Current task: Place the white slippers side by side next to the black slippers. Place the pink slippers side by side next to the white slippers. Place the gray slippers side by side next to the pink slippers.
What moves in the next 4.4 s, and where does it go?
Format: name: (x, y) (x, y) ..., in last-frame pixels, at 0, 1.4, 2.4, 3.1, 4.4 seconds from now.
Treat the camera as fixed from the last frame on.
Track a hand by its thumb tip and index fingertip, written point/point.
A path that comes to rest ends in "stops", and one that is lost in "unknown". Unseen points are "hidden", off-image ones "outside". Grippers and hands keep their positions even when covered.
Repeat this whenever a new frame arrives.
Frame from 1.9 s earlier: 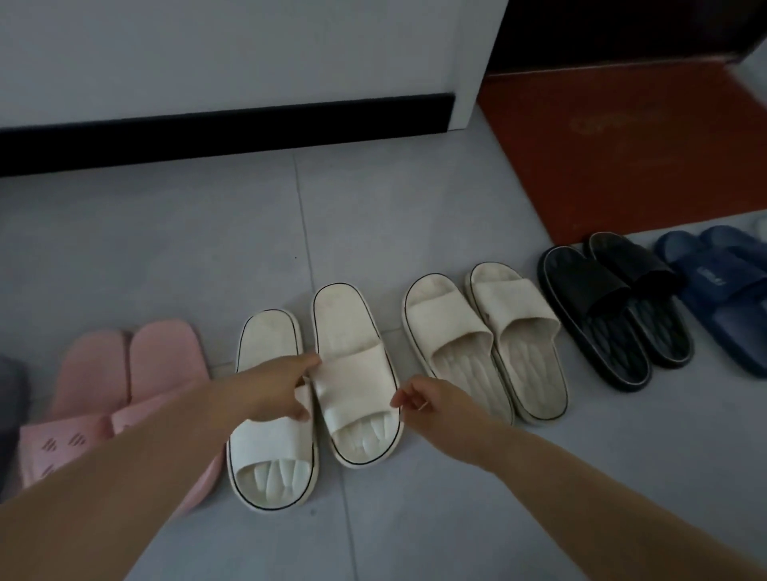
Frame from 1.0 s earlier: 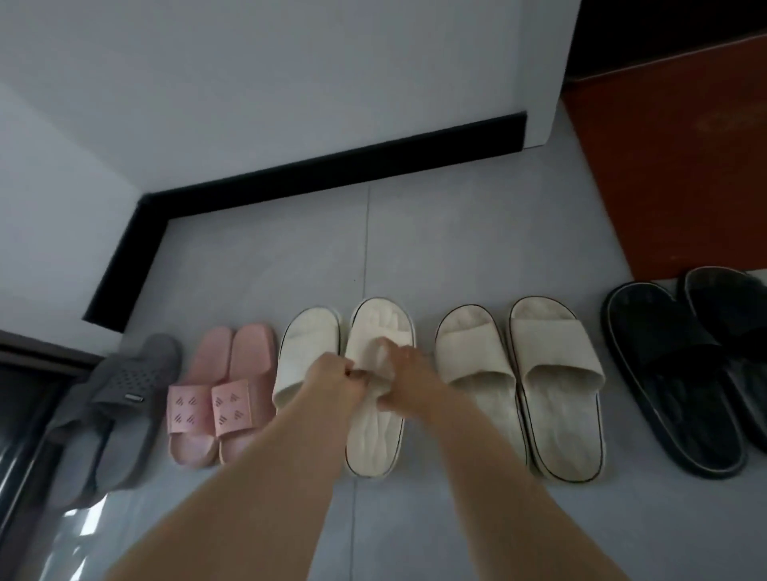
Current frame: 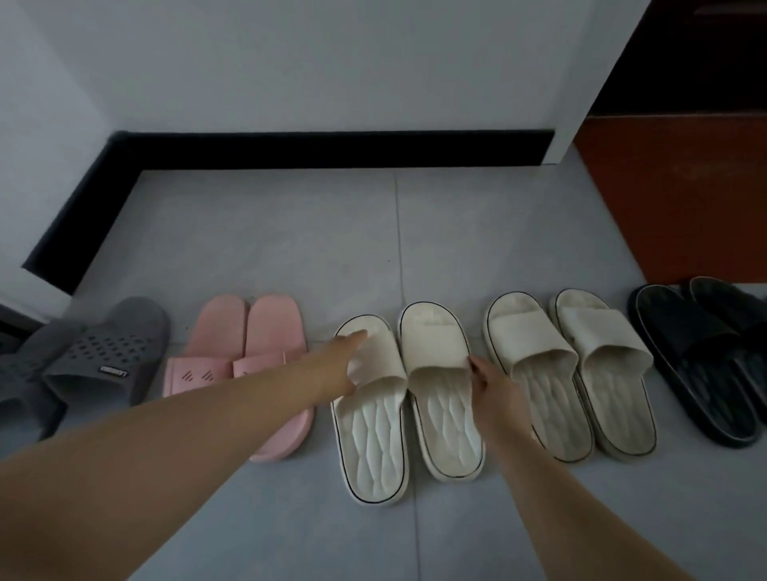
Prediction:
white slipper with black trim: (370, 410) (386, 377) stops
white slipper with black trim: (441, 391) (455, 374) stops
pink slipper: (276, 359) (270, 383) (196, 406) (192, 390) (191, 377)
pink slipper: (206, 357) (207, 422) (266, 413) (263, 393) (241, 375)
gray perforated slipper: (26, 377) (26, 377) (26, 377) (26, 377) (9, 387)
gray perforated slipper: (108, 365) (108, 365) (108, 365) (108, 365) (86, 396)
left hand: (356, 385)/(367, 325) (252, 374)/(243, 375) (220, 398)/(213, 351) (196, 373)/(201, 340) (55, 402)/(44, 382)
right hand: (479, 370)/(473, 351) (282, 345)/(310, 295) (275, 408)/(294, 343) (278, 385)/(285, 323) (125, 392)/(93, 332)

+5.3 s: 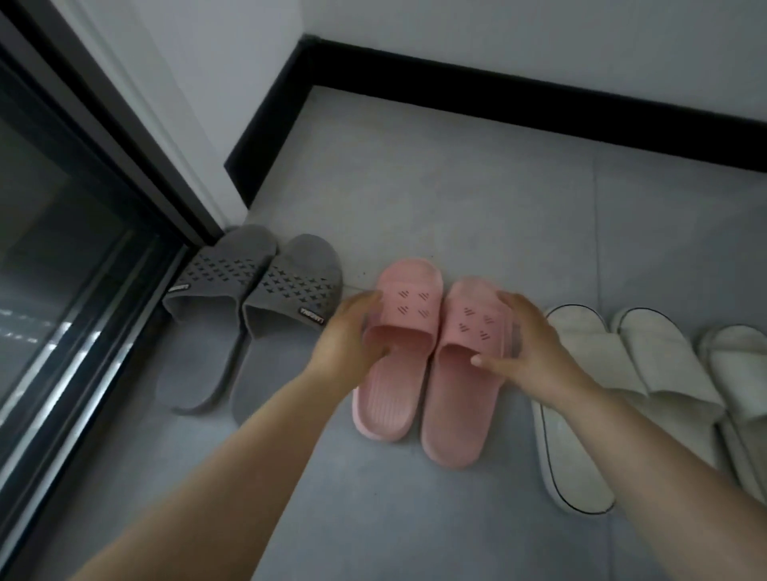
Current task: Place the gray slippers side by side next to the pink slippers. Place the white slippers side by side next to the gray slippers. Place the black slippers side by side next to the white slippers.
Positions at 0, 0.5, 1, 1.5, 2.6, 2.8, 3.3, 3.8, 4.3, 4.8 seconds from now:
white slipper with black trim: (585, 383) (585, 383) (581, 409) (545, 403) (594, 381) stops
white slipper with black trim: (669, 381) (669, 381) (682, 417) (654, 417) (679, 411) stops
pink slipper: (399, 349) (387, 349) (413, 310) stops
pink slipper: (467, 371) (453, 370) (480, 336) stops
cream slipper with black trim: (741, 395) (741, 395) (741, 395) (741, 395) outside (739, 426) (747, 433) outside stops
left hand: (387, 348)/(379, 296) (373, 330)/(370, 284) (611, 386)/(621, 312) (569, 389)/(559, 308) outside outside/(756, 353) outside/(766, 352) outside outside outside
right hand: (470, 363)/(494, 296) (469, 368)/(486, 299) (695, 413)/(710, 355) (659, 393)/(699, 345) outside outside outside outside outside outside

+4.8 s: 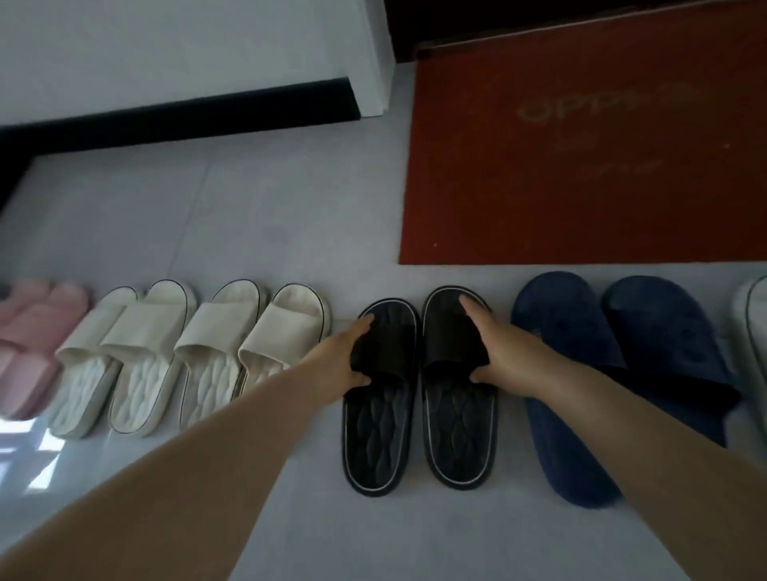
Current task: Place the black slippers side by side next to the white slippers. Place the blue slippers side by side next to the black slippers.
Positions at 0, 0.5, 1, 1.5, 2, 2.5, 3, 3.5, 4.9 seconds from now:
black slipper with white trim: (380, 395) (384, 379) (376, 372) (372, 377) (394, 343) (394, 343) (394, 343) (394, 343) hidden
black slipper with white trim: (459, 386) (456, 378) (449, 373) (436, 368) (431, 340) stops
navy blue slipper: (569, 371) (569, 371) (569, 371) (569, 371) (573, 389) (561, 389) (572, 387) stops
navy blue slipper: (671, 365) (671, 365) (671, 365) (671, 365) (668, 402) (651, 400) (662, 387) stops
white quilted slipper: (753, 335) (753, 335) (753, 335) (753, 335) (753, 335) (753, 335) (753, 335) outside outside
left hand: (367, 383)/(371, 316) (376, 365)/(359, 300) (365, 357)/(336, 315) (375, 365)/(356, 338) (623, 371)/(597, 303) (578, 366)/(571, 312) (674, 379)/(660, 313) (666, 388)/(664, 335) outside
right hand: (467, 374)/(459, 287) (466, 373)/(479, 288) (493, 379)/(480, 313) (486, 380)/(480, 312) (692, 389)/(732, 314) (683, 384)/(714, 317) outside outside outside

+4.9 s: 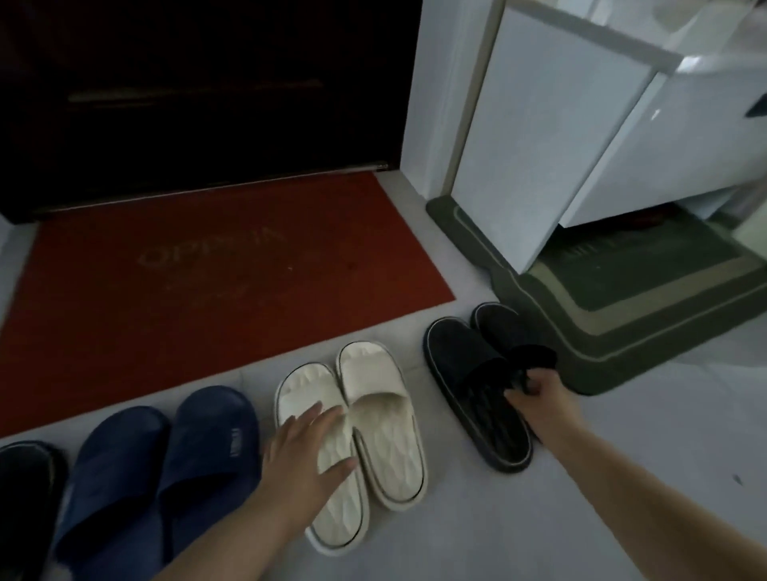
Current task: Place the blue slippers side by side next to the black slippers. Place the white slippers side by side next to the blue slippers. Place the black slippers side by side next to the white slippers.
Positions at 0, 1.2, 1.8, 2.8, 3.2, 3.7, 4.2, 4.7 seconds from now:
black quilted slipper: (518, 353) (507, 359) (508, 358) (509, 370) (504, 360) stops
left hand: (357, 448)/(344, 396) (367, 431)/(355, 391) (349, 438)/(334, 397) (325, 441)/(298, 408) (329, 438)/(302, 407) stops
right hand: (503, 399)/(521, 384) (484, 370)/(493, 365) (464, 371)/(487, 383) (407, 420)/(388, 379) (498, 401)/(496, 376) (489, 362)/(505, 351) (495, 359)/(505, 347) (480, 360)/(490, 353)

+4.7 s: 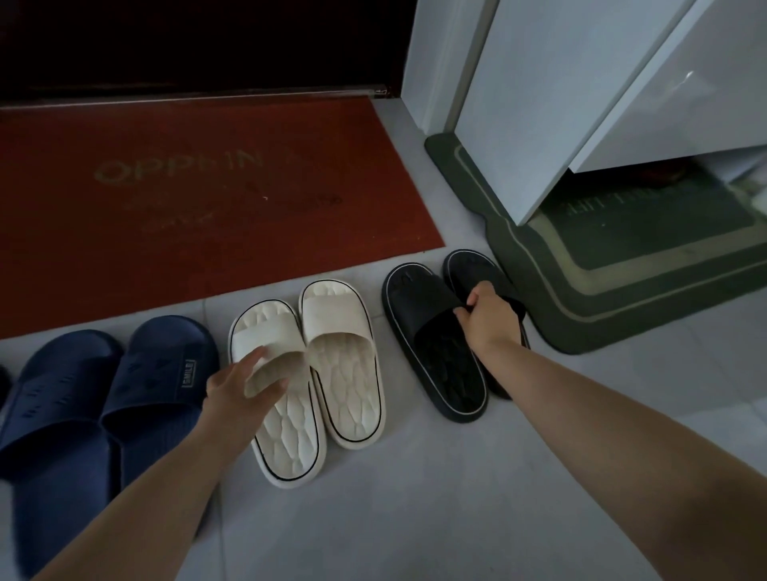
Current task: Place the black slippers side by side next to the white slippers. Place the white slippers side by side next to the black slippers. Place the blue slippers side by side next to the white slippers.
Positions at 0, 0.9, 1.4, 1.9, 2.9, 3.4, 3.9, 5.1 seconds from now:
navy blue slipper: (58, 443) (58, 443) (58, 443) (58, 443) (58, 443) (22, 475) (40, 462) (44, 441)
navy blue slipper: (162, 410) (162, 410) (162, 410) (162, 410) (162, 410) (162, 410) (166, 427) (170, 418)
white quilted slipper: (277, 393) (276, 384) (275, 385) (277, 383) (287, 374) stops
white quilted slipper: (343, 363) (343, 363) (343, 363) (343, 363) (354, 351) (337, 343) stops
black quilted slipper: (435, 340) (423, 316) (437, 335) (438, 316) stops
black quilted slipper: (485, 305) (491, 321) (492, 303) (479, 290) stops
left hand: (284, 375)/(269, 344) (261, 374)/(259, 381) (257, 375)/(260, 387) (257, 380)/(256, 372) (258, 374)/(263, 352) (54, 439)/(19, 380) (72, 451)/(42, 385) outside
right hand: (462, 309)/(474, 303) (417, 342)/(424, 309) (474, 305)/(481, 297) (446, 315)/(460, 293) (382, 345)/(379, 313) (204, 440)/(184, 446) (174, 436)/(174, 391) outside

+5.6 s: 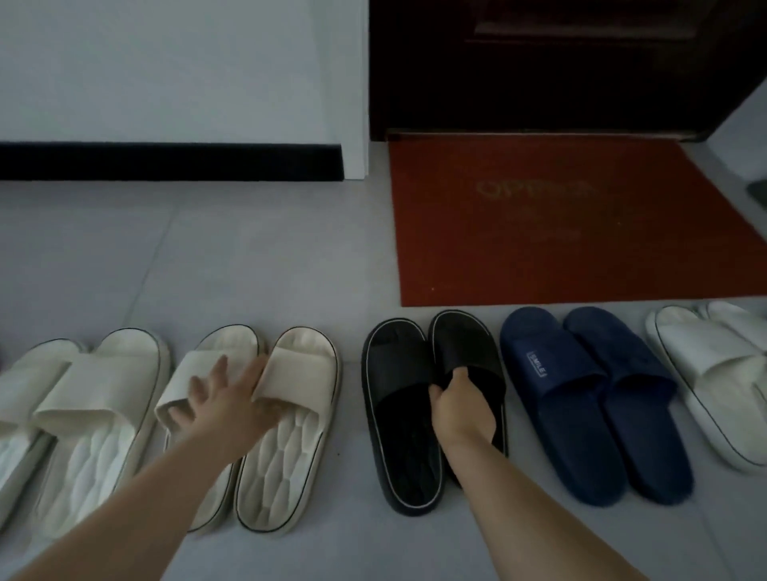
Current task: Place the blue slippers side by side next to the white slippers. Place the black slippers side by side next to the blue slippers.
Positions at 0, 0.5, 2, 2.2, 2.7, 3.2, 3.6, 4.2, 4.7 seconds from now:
white slipper with black trim: (22, 413) (22, 413) (22, 413) (22, 413) (22, 413) (22, 413) (22, 413) (22, 413) outside
cream slipper with black trim: (206, 413) (188, 402) (356, 414) (356, 414) (356, 414) (356, 414) (356, 414) (188, 418) (173, 386)
cream slipper with black trim: (288, 428) (289, 428) (343, 410) (343, 410) (343, 410) (343, 410) (343, 410) (277, 415) (229, 413)
black slipper with white trim: (404, 414) (384, 412) (395, 401) (396, 402) (396, 403) (401, 396) stops
black slipper with white trim: (470, 389) (450, 384) (461, 395) stops
navy blue slipper: (563, 403) (563, 403) (563, 403) (563, 403) (559, 400) (557, 378) stops
navy blue slipper: (633, 401) (633, 401) (633, 401) (633, 401) (644, 391) (649, 408) (649, 408) (649, 408) hidden
left hand: (287, 398)/(260, 346) (281, 399)/(285, 342) (364, 393)/(362, 346) (363, 386)/(364, 344) (361, 395)/(364, 353) (379, 396)/(367, 341) (268, 331)/(284, 262) (180, 401)/(194, 367) (41, 410)/(82, 328)
right hand: (436, 380)/(455, 372) (408, 391)/(429, 373) (502, 388)/(477, 339) (544, 385)/(554, 364) (612, 383)/(607, 395) (548, 372)/(566, 352) (353, 419)/(351, 402) (327, 398)/(339, 357) (123, 403)/(127, 369)

